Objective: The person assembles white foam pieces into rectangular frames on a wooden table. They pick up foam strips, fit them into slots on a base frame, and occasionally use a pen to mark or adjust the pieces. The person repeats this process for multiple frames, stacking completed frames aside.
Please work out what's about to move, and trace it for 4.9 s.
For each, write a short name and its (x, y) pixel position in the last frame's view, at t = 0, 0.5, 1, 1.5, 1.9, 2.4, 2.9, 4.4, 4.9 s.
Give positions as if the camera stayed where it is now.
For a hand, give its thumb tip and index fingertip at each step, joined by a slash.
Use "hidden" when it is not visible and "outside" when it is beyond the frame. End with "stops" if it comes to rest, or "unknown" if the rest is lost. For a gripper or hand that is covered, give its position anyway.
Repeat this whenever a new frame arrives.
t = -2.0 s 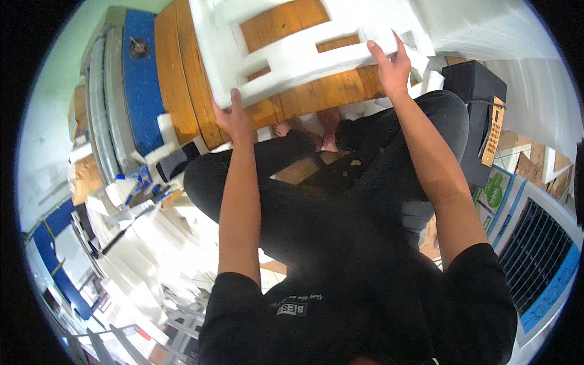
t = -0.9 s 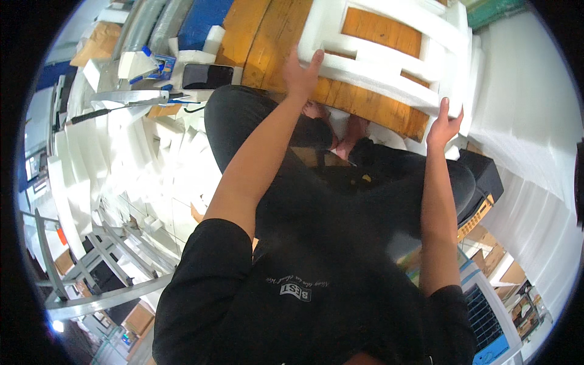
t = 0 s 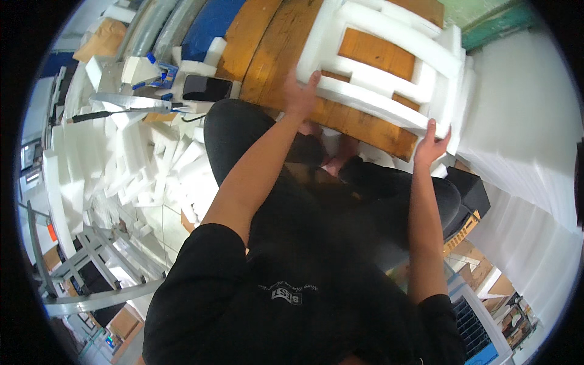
white foam frame with cutouts: (379, 66) (381, 65) (381, 67) (383, 74) (376, 66) (378, 65) (379, 67) (392, 76) (375, 94)
left hand: (318, 74)/(300, 64) (314, 73)/(295, 62) (361, 75)/(347, 44) (385, 94)/(371, 61) (360, 83)/(342, 48) (334, 78)/(300, 56) (330, 76)/(303, 62) (264, 91)/(277, 94) (338, 122)/(335, 119)
right hand: (431, 120)/(445, 123) (430, 120)/(445, 121) (411, 97)/(436, 85) (388, 93)/(403, 75) (410, 104)/(442, 96) (423, 116)/(451, 122) (423, 114)/(452, 122) (404, 127)/(396, 99) (432, 166)/(424, 137)

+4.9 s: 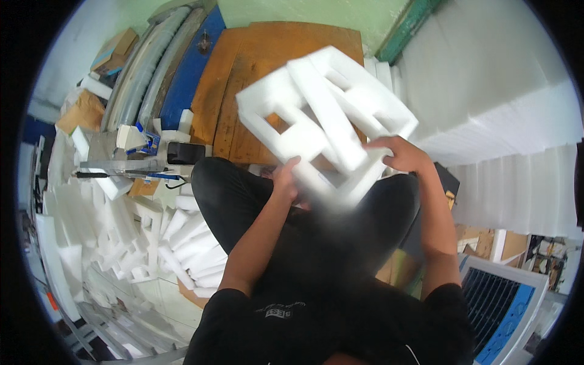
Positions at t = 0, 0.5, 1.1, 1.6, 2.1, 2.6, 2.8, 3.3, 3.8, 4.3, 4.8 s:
white foam frame with cutouts: (319, 126) (295, 101) (295, 107) stops
long white foam strip: (326, 111) (333, 51) (311, 59) (175, 63) (155, 68) (132, 67) (123, 67) (144, 11) (130, 45) (147, 42) (241, 73)
left hand: (298, 157)/(295, 157) (290, 149)/(285, 148) (295, 92)/(308, 97) (202, 74)/(212, 66) (195, 81)/(206, 79) (199, 82)/(211, 79) (203, 83)/(216, 77) (229, 74)/(227, 70) (212, 77)/(219, 70) (210, 70)/(216, 64) (186, 79)/(201, 61)
right hand: (380, 163)/(366, 144) (345, 122)/(356, 95) (335, 112)/(345, 80) (216, 70)/(194, 54) (180, 70)/(161, 58) (140, 69)/(128, 59) (128, 70)/(121, 59) (134, 43)/(145, 33) (131, 64)/(138, 51) (151, 41)/(149, 46) (293, 74)/(274, 72)

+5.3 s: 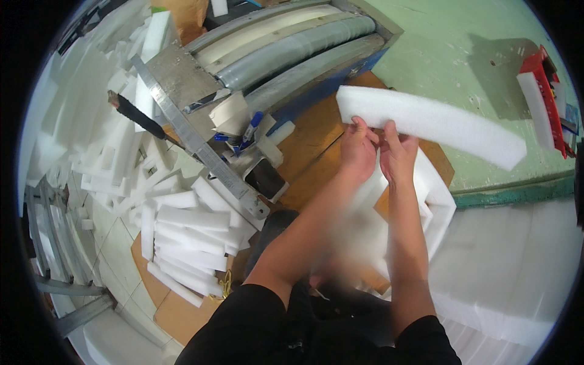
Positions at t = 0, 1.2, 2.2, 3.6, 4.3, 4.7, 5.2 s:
white foam frame with cutouts: (381, 217) (381, 217) (396, 226) (392, 228) (395, 226) (408, 236) (408, 243)
long white foam strip: (433, 119) (395, 59) (380, 241) (372, 239) (371, 237) (386, 258) (381, 257)
left hand: (353, 114)/(365, 108) (359, 148)/(349, 133) (352, 196)/(345, 189) (362, 206)/(353, 186) (356, 206)/(347, 185) (378, 250)/(396, 239) (388, 265)/(405, 275)
right hand: (393, 121)/(400, 111) (411, 67)/(388, 60) (395, 279)/(402, 263) (396, 266)/(395, 250) (392, 264)/(390, 248) (420, 261)/(426, 253) (413, 258)/(422, 250)

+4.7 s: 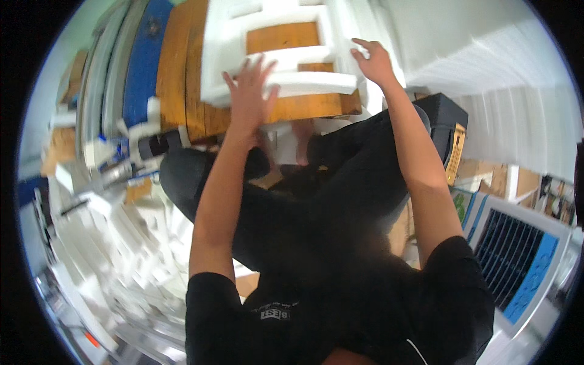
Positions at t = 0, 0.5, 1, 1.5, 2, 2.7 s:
white foam frame with cutouts: (283, 46) (298, 50) (295, 52) (292, 56) (284, 59) (279, 65)
left hand: (277, 86)/(273, 61) (311, 85)/(341, 76) (315, 83)/(338, 71) (317, 85)/(338, 72) (337, 88)/(335, 68) (338, 84)/(334, 71)
right hand: (348, 51)/(349, 39) (343, 56)/(345, 41) (348, 54)/(347, 39) (357, 54)/(358, 43) (352, 86)/(359, 83) (356, 85)/(357, 82)

